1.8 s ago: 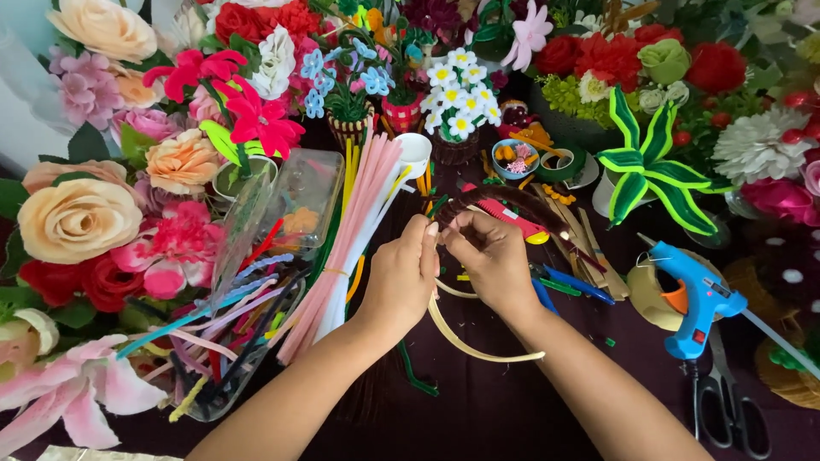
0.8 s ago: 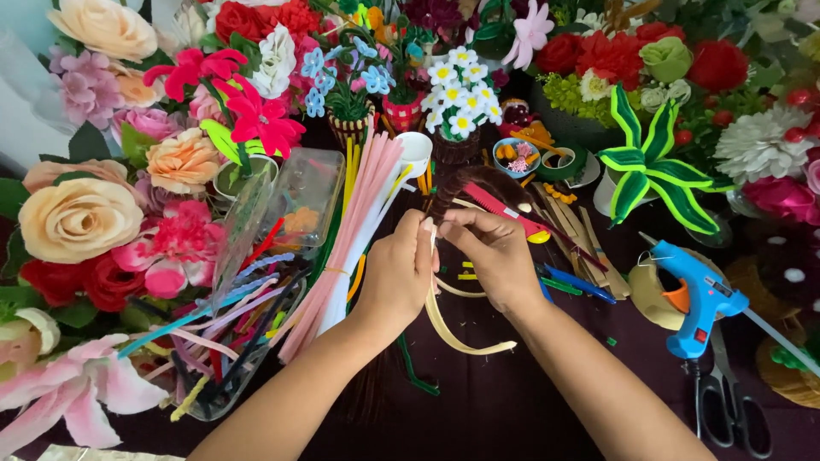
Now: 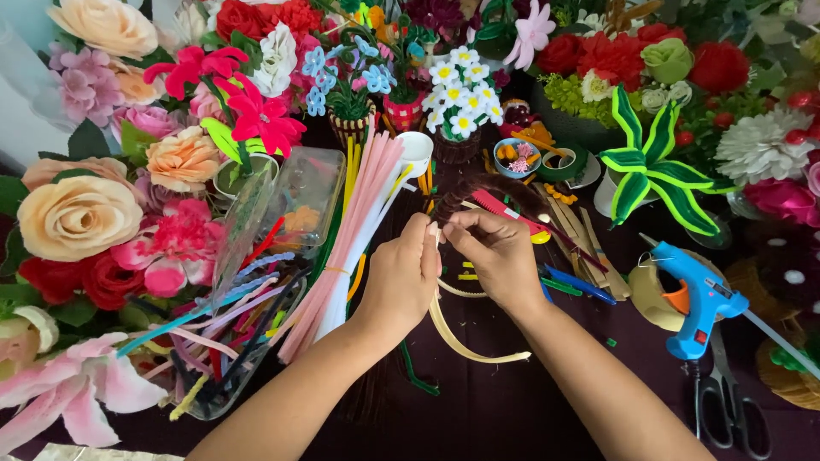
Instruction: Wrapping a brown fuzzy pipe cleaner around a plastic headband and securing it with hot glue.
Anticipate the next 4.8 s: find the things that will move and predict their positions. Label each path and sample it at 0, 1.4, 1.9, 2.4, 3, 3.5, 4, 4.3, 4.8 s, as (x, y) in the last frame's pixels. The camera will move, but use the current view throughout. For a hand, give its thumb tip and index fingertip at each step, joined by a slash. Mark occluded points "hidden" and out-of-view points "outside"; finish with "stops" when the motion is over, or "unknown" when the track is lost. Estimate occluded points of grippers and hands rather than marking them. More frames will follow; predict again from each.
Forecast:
left hand: (430, 230)/(435, 245) (438, 235)/(446, 243) (446, 240)/(452, 239) (443, 239)/(444, 262) (427, 224)/(432, 241) (434, 231)/(432, 239) (435, 232)/(434, 239) (437, 234)/(435, 241) (432, 229)/(432, 240)

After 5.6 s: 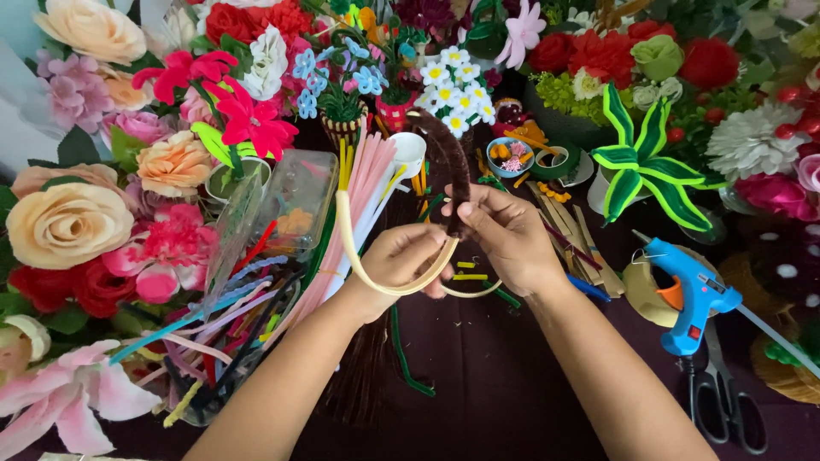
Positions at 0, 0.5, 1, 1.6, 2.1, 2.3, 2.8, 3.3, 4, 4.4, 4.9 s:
cream headband partly wrapped in brown pipe cleaner: (454, 238) (444, 230) (430, 223) (430, 225) (432, 222) (434, 225) (433, 229) (439, 226) (431, 220) (438, 225) (446, 233)
left hand: (441, 238)/(458, 238) (443, 240)/(450, 221) (427, 233)/(427, 202) (422, 233)/(426, 205) (431, 230)/(432, 213) (436, 233)/(438, 217) (436, 236)/(444, 216) (438, 234)/(444, 218) (431, 225)/(433, 215) (437, 228)/(439, 225) (445, 237)/(446, 236)
right hand: (463, 202)/(448, 191) (460, 194)/(456, 178) (437, 219)/(436, 211) (436, 224)/(432, 217) (466, 207)/(453, 211) (448, 216)/(443, 211) (451, 216)/(441, 221) (449, 212)/(447, 215) (493, 230)/(487, 221) (745, 323)/(751, 328) (694, 303)/(664, 323)

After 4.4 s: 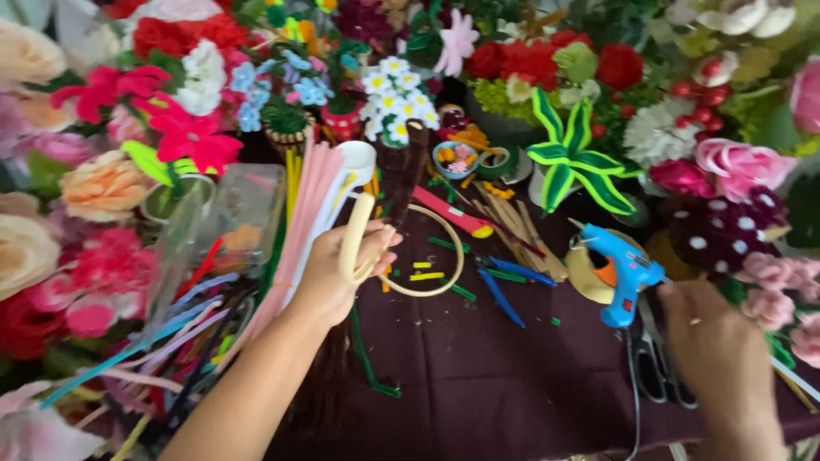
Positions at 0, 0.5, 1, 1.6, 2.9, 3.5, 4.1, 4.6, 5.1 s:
blue hot glue gun: (625, 268) (629, 266) (623, 273) (450, 264) (452, 262) (451, 262) (455, 263) (527, 266) (664, 276)
right hand: (668, 295)/(674, 299) (626, 282)/(603, 303) (607, 309)/(598, 307) (462, 314)/(475, 258) (457, 308)/(468, 263) (456, 308)/(467, 264) (456, 308)/(464, 273) (525, 305)/(521, 308) (659, 298)/(644, 330)

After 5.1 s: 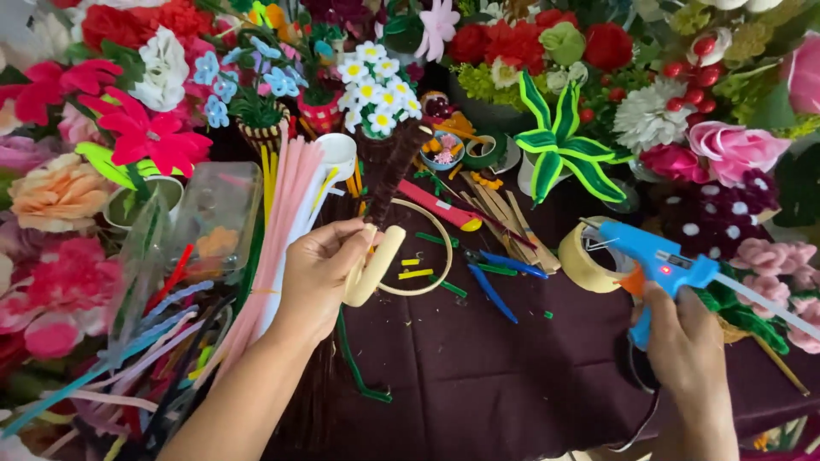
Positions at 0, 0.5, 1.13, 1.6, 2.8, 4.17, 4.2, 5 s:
blue hot glue gun: (659, 266) (621, 244) (624, 252) (611, 255) stops
right hand: (653, 287)/(638, 320) (620, 257)/(638, 292) (612, 257)/(637, 294) (490, 270)/(484, 263) (381, 220)/(379, 225) (375, 222)/(374, 224) stops

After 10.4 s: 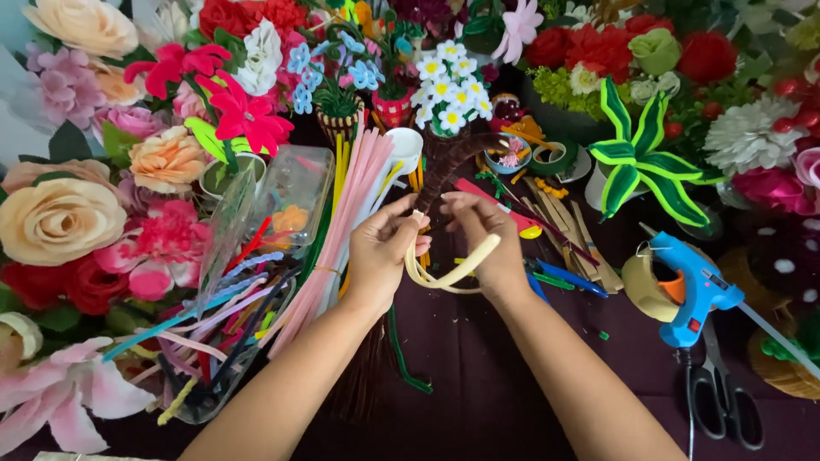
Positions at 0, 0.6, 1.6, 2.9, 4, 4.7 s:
cream headband partly wrapped in brown pipe cleaner: (419, 219) (438, 217) (371, 181) (422, 215) (417, 205) (425, 221)
bunch of brown pipe cleaners: (360, 371) (360, 371) (360, 371) (356, 372) (370, 397) (386, 383)
left hand: (420, 218)/(415, 197) (426, 210)/(446, 212) (367, 192)/(377, 184) (426, 223)/(420, 214) (409, 223)/(416, 206) (423, 238)/(416, 224)
right hand: (454, 203)/(444, 197) (458, 201)/(457, 204) (391, 308)/(380, 315) (356, 357)/(341, 362) (473, 344)/(465, 329) (412, 379)/(389, 356)

